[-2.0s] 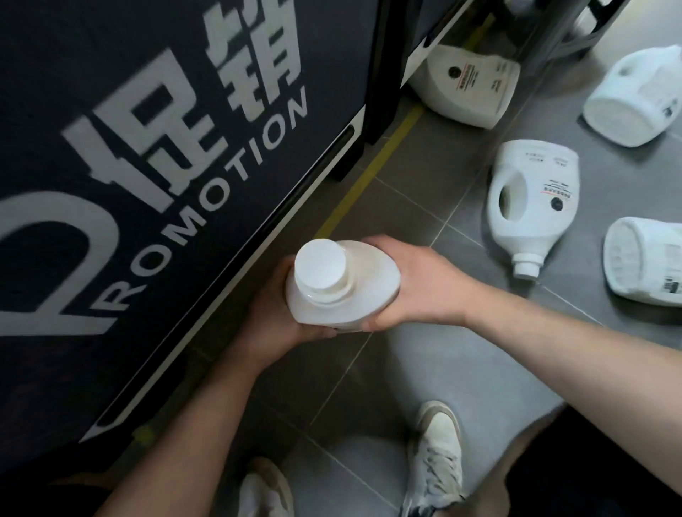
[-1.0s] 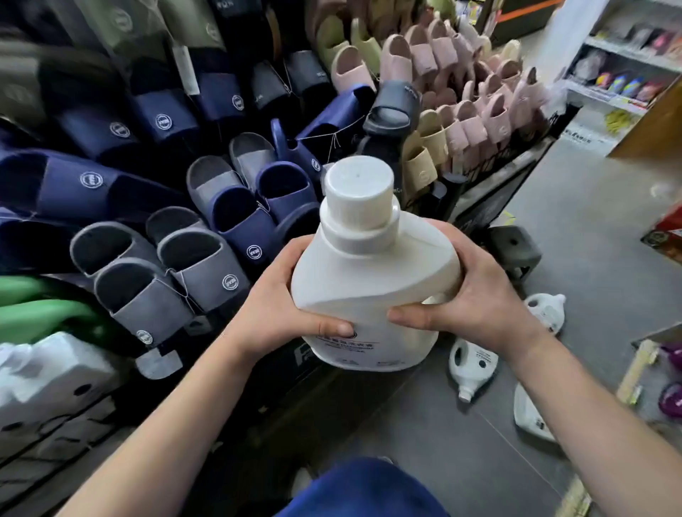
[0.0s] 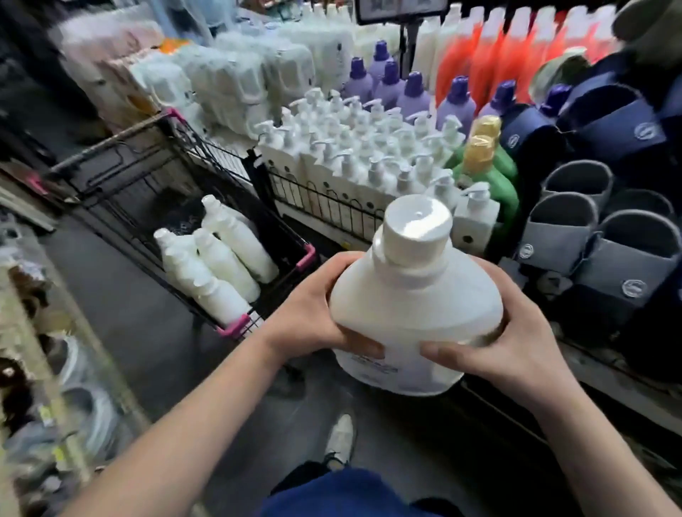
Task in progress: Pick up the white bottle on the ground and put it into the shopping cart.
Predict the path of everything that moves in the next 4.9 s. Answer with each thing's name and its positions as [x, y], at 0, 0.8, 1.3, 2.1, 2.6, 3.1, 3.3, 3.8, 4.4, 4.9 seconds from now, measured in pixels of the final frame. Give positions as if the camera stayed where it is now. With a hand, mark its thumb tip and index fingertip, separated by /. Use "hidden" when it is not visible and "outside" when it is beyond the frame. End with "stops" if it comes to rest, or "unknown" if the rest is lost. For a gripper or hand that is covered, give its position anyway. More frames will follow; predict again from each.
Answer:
white detergent bottle: [413, 311] [246, 254] [246, 258] [259, 311] [255, 304] [259, 299] [259, 299] [259, 299] hidden hidden
left hand: [380, 349]/[377, 262] [172, 260]/[175, 211] [201, 243]/[206, 215] [236, 277]/[246, 266] [220, 274]/[242, 252] [202, 184]/[220, 159] [206, 176]/[231, 151] [221, 207]/[262, 174] outside unknown
right hand: [428, 362]/[443, 265] [179, 255]/[186, 206] [198, 244]/[216, 211] [224, 273]/[243, 261] [232, 273]/[252, 254] [214, 182]/[233, 161] [212, 178]/[237, 158] [238, 230]/[276, 209] outside unknown

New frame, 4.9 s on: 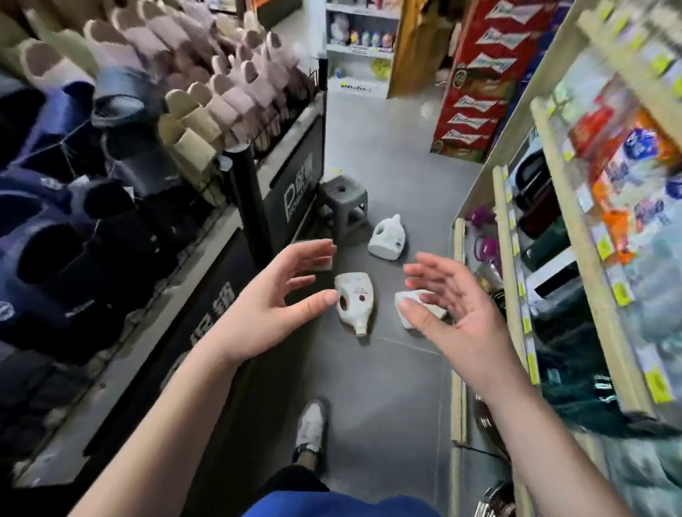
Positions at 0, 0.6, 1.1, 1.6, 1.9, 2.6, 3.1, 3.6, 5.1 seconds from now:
white detergent bottle: [355, 301] [355, 301] [355, 301] [355, 301] [356, 297] [362, 304] [358, 312] [357, 298] [360, 256]
left hand: [339, 294]/[331, 246] [357, 145]/[354, 133] [366, 165]/[355, 161] [354, 281]/[332, 291] [362, 304]/[345, 318] [344, 291]/[320, 298] [353, 292]/[338, 293] [353, 284]/[347, 289] [358, 265]/[351, 246]
right hand: [404, 303]/[418, 259] [396, 165]/[407, 138] [392, 167]/[396, 151] [357, 256]/[356, 246] [348, 281]/[349, 269] [363, 286]/[373, 278] [360, 289]/[371, 295] [361, 283]/[370, 284] [368, 264]/[369, 244]

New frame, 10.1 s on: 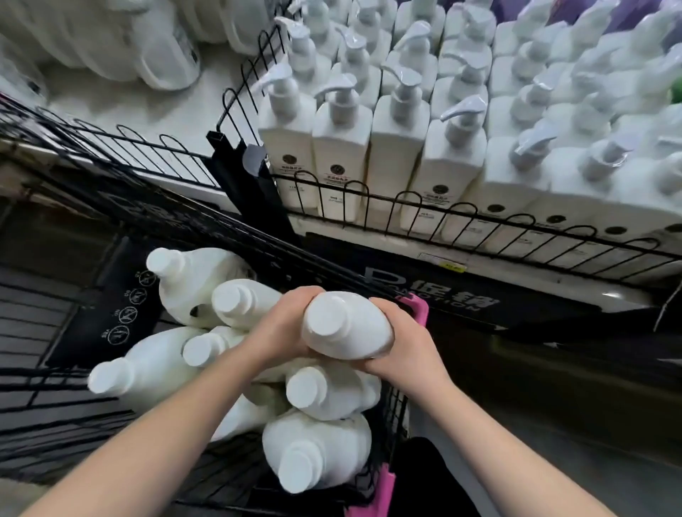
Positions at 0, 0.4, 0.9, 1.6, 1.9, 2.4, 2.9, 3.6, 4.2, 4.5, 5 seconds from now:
white detergent bottle: [347, 326] [350, 329] [345, 330] [345, 349] [345, 349] hidden hidden hidden hidden hidden hidden
left hand: [340, 353]/[331, 314] [340, 338]/[336, 322] [332, 360]/[333, 294] [387, 339]/[398, 127] outside unknown
right hand: [351, 364]/[362, 310] [347, 347]/[365, 326] [355, 351]/[368, 301] [526, 393]/[628, 208] unknown

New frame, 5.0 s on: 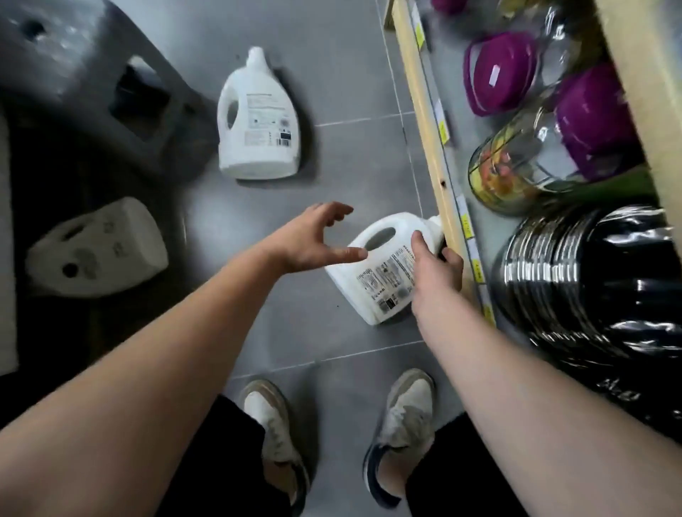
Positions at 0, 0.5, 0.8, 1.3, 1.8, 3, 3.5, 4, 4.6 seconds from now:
white detergent bottle: [382, 267] [390, 265] [369, 269] [359, 265] [345, 221] [361, 227] hidden hidden hidden
left hand: [364, 258]/[351, 213] [369, 276]/[355, 248] [363, 301]/[332, 282] [358, 263]/[326, 248] [333, 253]/[309, 208] [338, 298]/[303, 170] unknown
right hand: [413, 226]/[433, 241] [405, 246]/[423, 259] [374, 247]/[397, 238] [370, 242]/[383, 256] [357, 248]/[382, 212] [372, 315]/[412, 187] unknown

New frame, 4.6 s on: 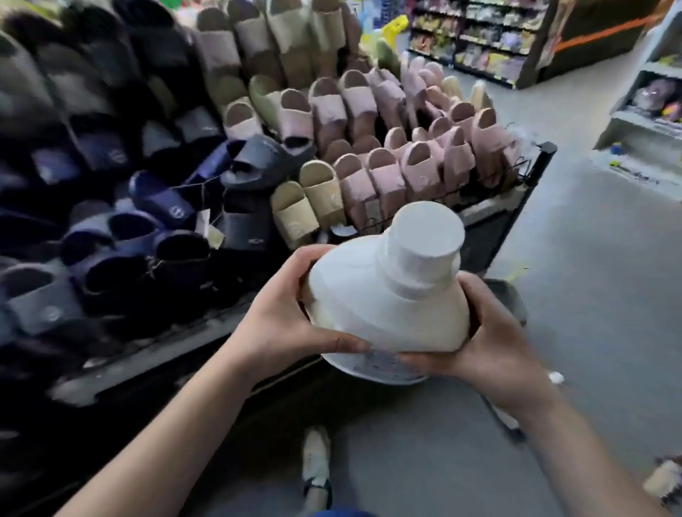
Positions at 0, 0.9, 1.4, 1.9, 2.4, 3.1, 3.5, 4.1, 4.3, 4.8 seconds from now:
white detergent bottle: [388, 301] outside outside outside outside outside outside outside stops
right hand: [397, 372]/[419, 286] outside unknown

